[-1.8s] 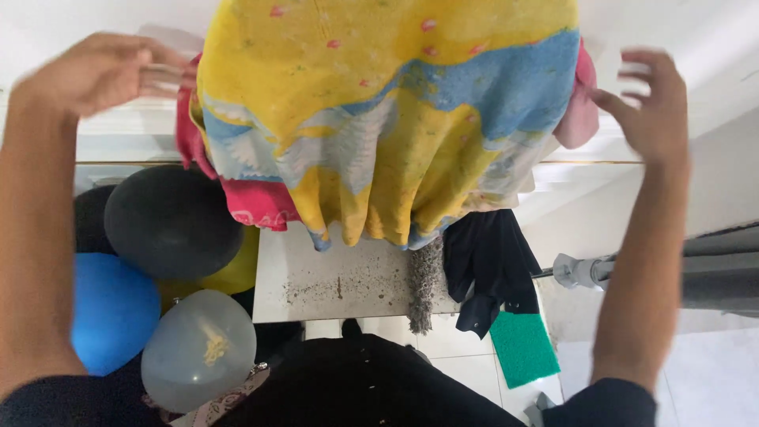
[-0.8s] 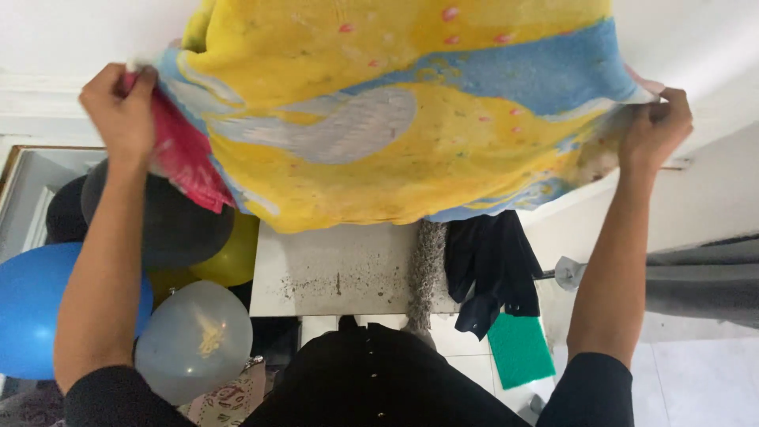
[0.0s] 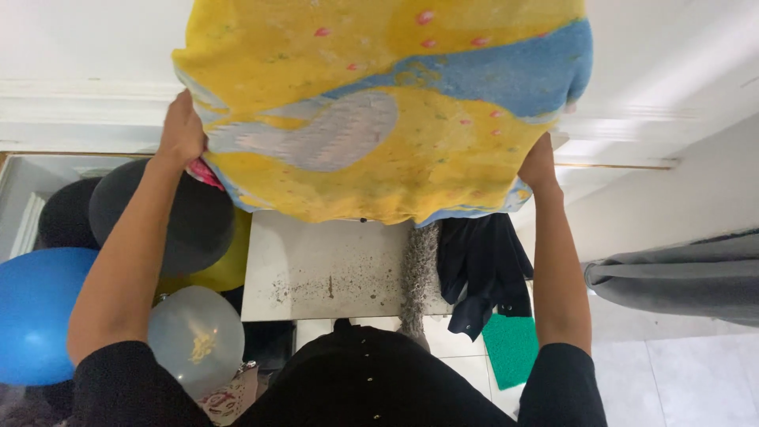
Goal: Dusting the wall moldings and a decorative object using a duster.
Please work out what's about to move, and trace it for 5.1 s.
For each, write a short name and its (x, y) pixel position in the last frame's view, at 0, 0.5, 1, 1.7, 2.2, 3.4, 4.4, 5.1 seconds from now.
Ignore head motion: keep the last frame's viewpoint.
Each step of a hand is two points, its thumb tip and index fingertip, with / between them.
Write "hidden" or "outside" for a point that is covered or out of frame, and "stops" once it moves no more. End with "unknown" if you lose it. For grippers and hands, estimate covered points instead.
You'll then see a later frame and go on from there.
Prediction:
yellow and blue patterned blanket: (382, 89) (386, 92) (381, 110) (390, 109) (377, 111) (412, 85) stops
gray fluffy duster: (419, 275) (419, 275) (419, 275) (419, 275) (419, 275) (442, 224) (402, 227) (377, 221)
left hand: (203, 97)/(203, 96) (178, 127)/(182, 120) (116, 101)/(113, 100) (180, 108)/(203, 104) (176, 112)/(187, 119) (332, 270)/(334, 268) (348, 293)/(353, 292) (345, 306)/(351, 306)
right hand: (506, 143)/(525, 113) (561, 136)/(562, 130) (599, 125)/(602, 122) (566, 146)/(564, 149) (542, 145)/(552, 116) (436, 270)/(453, 251) (408, 281)/(408, 270) (392, 276)/(393, 264)

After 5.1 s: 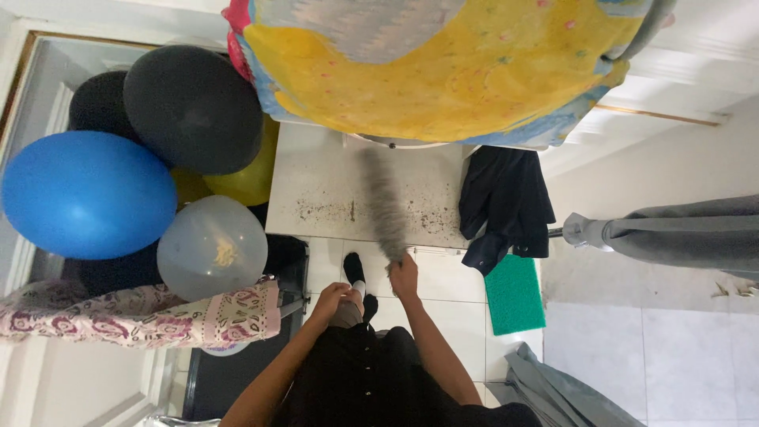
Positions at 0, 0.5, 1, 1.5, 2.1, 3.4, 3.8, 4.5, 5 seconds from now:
gray fluffy duster: (384, 206) (375, 229) (420, 231) (308, 257) (342, 216) (347, 235) (344, 241) (416, 234) (395, 246)
left hand: (344, 285)/(350, 286) (335, 267)/(335, 264) (306, 273)/(302, 248) (303, 287)/(301, 272) (306, 289)/(303, 271) (298, 258)/(299, 258) (292, 248)/(291, 245) (315, 274)/(310, 253) (317, 279)/(313, 257)
right hand: (394, 262)/(397, 249) (411, 277)/(416, 263) (397, 286)/(405, 274) (356, 286)/(357, 271) (354, 255)/(362, 243) (371, 288)/(377, 280) (375, 288)/(381, 281) (405, 291)/(412, 284) (414, 300)/(423, 299)

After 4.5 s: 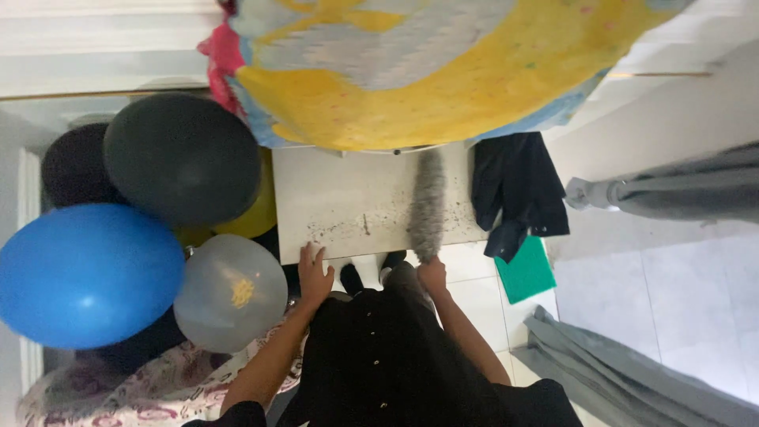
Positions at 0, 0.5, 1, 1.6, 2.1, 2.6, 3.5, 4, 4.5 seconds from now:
yellow and blue patterned blanket: (445, 53) (445, 53) (445, 53) (445, 53) (445, 53) (445, 53) (445, 53) (414, 127) (414, 129)
gray fluffy duster: (427, 206) (404, 224) (415, 212) (433, 203) (426, 147) (380, 138) (379, 159) (425, 148) (427, 139)
left hand: (331, 266)/(322, 246) (335, 270)/(326, 249) (339, 275)/(331, 254) (347, 275)/(339, 260) (306, 153)/(259, 129) (322, 141)/(306, 106) (306, 77)/(258, 23) (248, 104)/(185, 61) (255, 85)/(188, 37)
right hand: (422, 266)/(426, 259) (431, 274)/(438, 271) (423, 265)/(432, 257) (384, 256)/(380, 250) (378, 197)/(382, 184) (380, 202)/(381, 195) (393, 221)/(388, 208) (386, 203)/(387, 192) (363, 192)/(359, 196)

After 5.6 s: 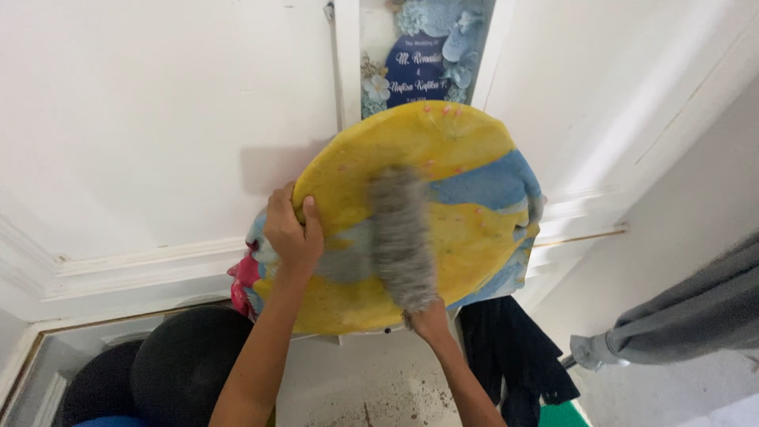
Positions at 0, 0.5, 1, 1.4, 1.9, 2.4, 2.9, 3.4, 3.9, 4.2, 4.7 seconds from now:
yellow and blue patterned blanket: (401, 216) (407, 206) (424, 188) (426, 192) (414, 198) (405, 210) (402, 205) (399, 204) (400, 208) (399, 210) (404, 201)
gray fluffy duster: (402, 240) (452, 211) (402, 219) (420, 220) (432, 221) (364, 248) (417, 227) (426, 219) (351, 215) (354, 204) (377, 204)
left hand: (310, 196)/(299, 183) (292, 198)/(284, 189) (299, 171)/(297, 169) (305, 172)/(304, 170) (296, 180)/(294, 177) (284, 191)/(281, 188) (281, 190)/(279, 185) (280, 186)/(277, 181) (285, 189)/(284, 186) (286, 189)/(284, 187) (370, 271)/(352, 254)
right hand: (414, 294)/(415, 290) (418, 279)/(419, 273) (415, 272)/(415, 273) (408, 277)/(406, 276) (411, 279)/(409, 277) (401, 299)/(401, 295) (405, 287)/(403, 281) (410, 281)/(408, 277) (395, 272)/(396, 276) (392, 272)/(393, 265) (378, 279)/(378, 271)

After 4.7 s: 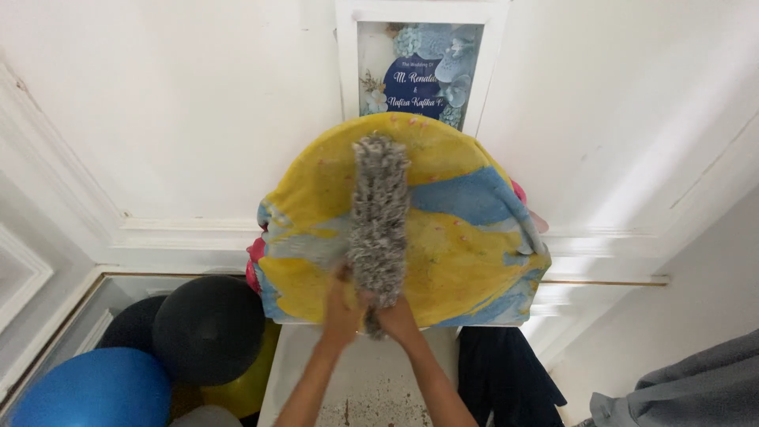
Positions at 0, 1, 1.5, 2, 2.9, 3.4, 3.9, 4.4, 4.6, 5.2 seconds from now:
yellow and blue patterned blanket: (401, 221) (372, 215) (360, 208) (356, 211) (363, 201) (374, 184) (385, 187) (406, 188) (406, 188) (428, 208)
gray fluffy duster: (379, 222) (396, 266) (392, 255) (398, 263) (411, 297) (401, 308) (436, 367) (379, 277) (454, 286) (408, 196)
left hand: (359, 287)/(345, 268) (352, 301)/(349, 295) (367, 309)/(369, 298) (380, 309)/(382, 306) (382, 339)/(381, 332) (377, 354)/(373, 343) (407, 408)/(405, 394) (400, 352)/(395, 330) (394, 346)/(395, 304) (332, 153)/(341, 152)
right hand: (372, 296)/(374, 288) (423, 138)/(429, 137) (410, 131)/(416, 132) (405, 134)/(413, 132) (413, 123)/(420, 124) (426, 106)/(433, 104) (443, 112)/(447, 100) (410, 331)/(418, 310) (420, 346)/(428, 327) (432, 263)/(432, 251)

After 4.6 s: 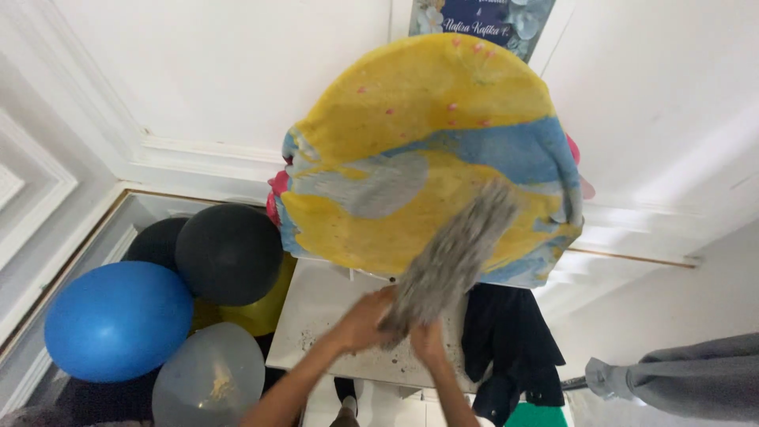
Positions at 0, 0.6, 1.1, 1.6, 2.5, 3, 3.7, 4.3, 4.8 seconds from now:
yellow and blue patterned blanket: (432, 160) (438, 177) (441, 179) (442, 164) (447, 164) (437, 159) (419, 156) (387, 162) (353, 167)
gray fluffy duster: (452, 257) (417, 162) (407, 197) (370, 229) (384, 263) (408, 264) (411, 291) (421, 320) (431, 306)
left hand: (394, 320)/(396, 278) (335, 108)/(344, 107) (366, 106)/(343, 130) (366, 99)/(347, 124) (358, 101)/(335, 123) (340, 94)/(327, 117) (315, 90)/(303, 117) (271, 106)/(268, 130) (271, 126)/(237, 94)
right hand: (415, 315)/(424, 296) (437, 237)/(438, 224) (436, 259)/(437, 243) (429, 266)/(425, 244) (439, 297)/(436, 274) (459, 305)/(458, 273) (457, 321)/(450, 294) (459, 344)/(459, 324) (464, 352)/(472, 335)

